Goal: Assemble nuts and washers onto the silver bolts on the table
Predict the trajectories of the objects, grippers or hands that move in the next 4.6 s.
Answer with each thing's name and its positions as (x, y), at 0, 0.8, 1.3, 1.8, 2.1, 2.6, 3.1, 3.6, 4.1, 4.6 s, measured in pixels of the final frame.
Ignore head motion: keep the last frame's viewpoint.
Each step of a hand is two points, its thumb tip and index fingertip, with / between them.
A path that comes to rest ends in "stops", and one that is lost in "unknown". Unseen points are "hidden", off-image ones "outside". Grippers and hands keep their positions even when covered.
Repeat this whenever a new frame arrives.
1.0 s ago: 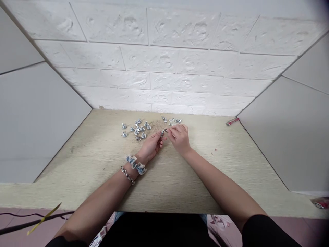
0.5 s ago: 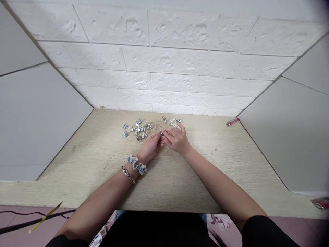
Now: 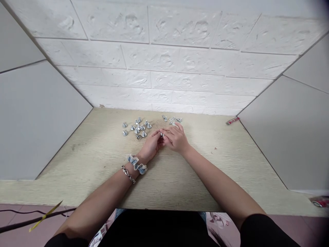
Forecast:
small silver nut: (170, 123) (169, 125) (168, 128) (161, 132) (162, 133) (163, 132) (162, 133) (161, 132) (169, 136) (162, 131)
left hand: (163, 132)/(164, 130) (162, 134)/(164, 135) (161, 131)/(163, 133) (162, 131)/(162, 134) (164, 131)/(164, 134) (168, 136)/(166, 135) (168, 137)/(167, 135) (167, 136)/(167, 135) (167, 142)/(168, 144) (167, 135)/(166, 136)
right hand: (164, 136)/(159, 131) (171, 130)/(167, 126) (169, 128)/(167, 130) (164, 134)/(158, 130) (164, 133)/(159, 132) (162, 133)/(160, 132) (161, 134)/(160, 134) (163, 133)/(157, 132) (159, 135)/(160, 130) (162, 134)/(159, 131)

